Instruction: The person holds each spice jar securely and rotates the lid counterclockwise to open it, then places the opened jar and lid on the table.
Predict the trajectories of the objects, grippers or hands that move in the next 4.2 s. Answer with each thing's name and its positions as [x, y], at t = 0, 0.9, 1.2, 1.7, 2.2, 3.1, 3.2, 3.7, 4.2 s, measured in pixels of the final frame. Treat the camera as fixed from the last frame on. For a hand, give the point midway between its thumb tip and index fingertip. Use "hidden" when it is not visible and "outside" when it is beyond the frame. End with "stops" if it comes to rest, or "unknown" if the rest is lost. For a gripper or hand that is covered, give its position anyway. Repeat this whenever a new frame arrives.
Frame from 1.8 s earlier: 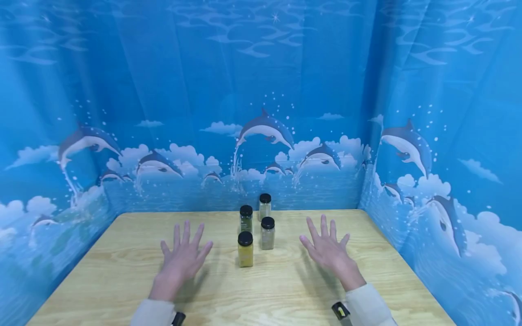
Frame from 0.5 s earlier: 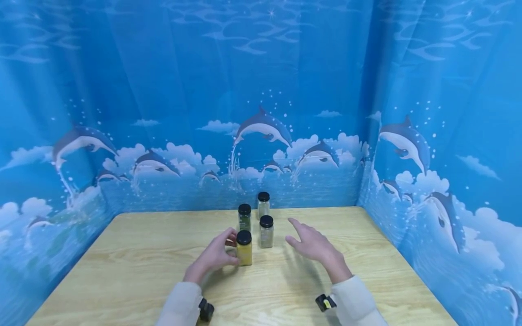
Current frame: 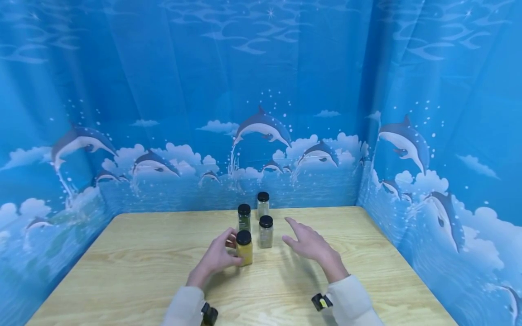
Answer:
glass jar of yellow spice: [244, 252] [242, 262] stops
black jar lid with white liner: [244, 237] [241, 246] stops
left hand: [242, 251] [238, 263] stops
right hand: [283, 228] [264, 240] [259, 243] [248, 244] [243, 247] stops

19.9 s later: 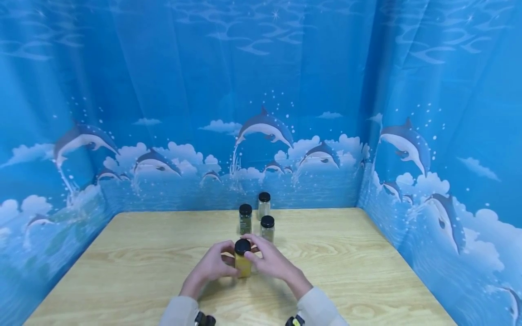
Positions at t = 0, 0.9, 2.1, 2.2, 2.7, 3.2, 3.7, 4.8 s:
glass jar of yellow spice: [243, 263] [243, 263] [243, 263] [243, 263] [243, 263] [244, 263] [243, 263] [230, 259]
left hand: [240, 265] [240, 265] [240, 265] [240, 265] [240, 265] [240, 265] [240, 265] [227, 263]

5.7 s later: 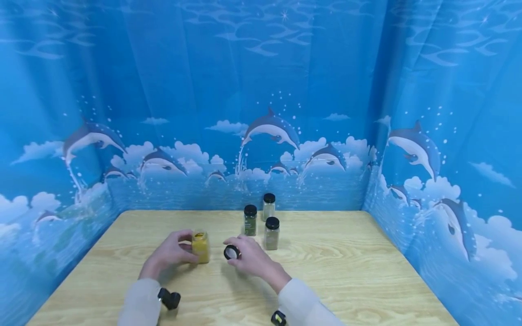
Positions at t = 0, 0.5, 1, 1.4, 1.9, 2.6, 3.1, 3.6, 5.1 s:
glass jar of yellow spice: [201, 248] [185, 242] [175, 240] stops
black jar lid with white liner: [232, 253] [209, 255] [189, 262] [179, 269] stops
left hand: [197, 249] [180, 244] [168, 239] [166, 239] [166, 240] [167, 238] [171, 212] [219, 215] [269, 236]
right hand: [225, 253] [204, 258] [188, 265] [177, 273] [179, 272] [179, 273] [208, 245] [251, 222] [288, 220]

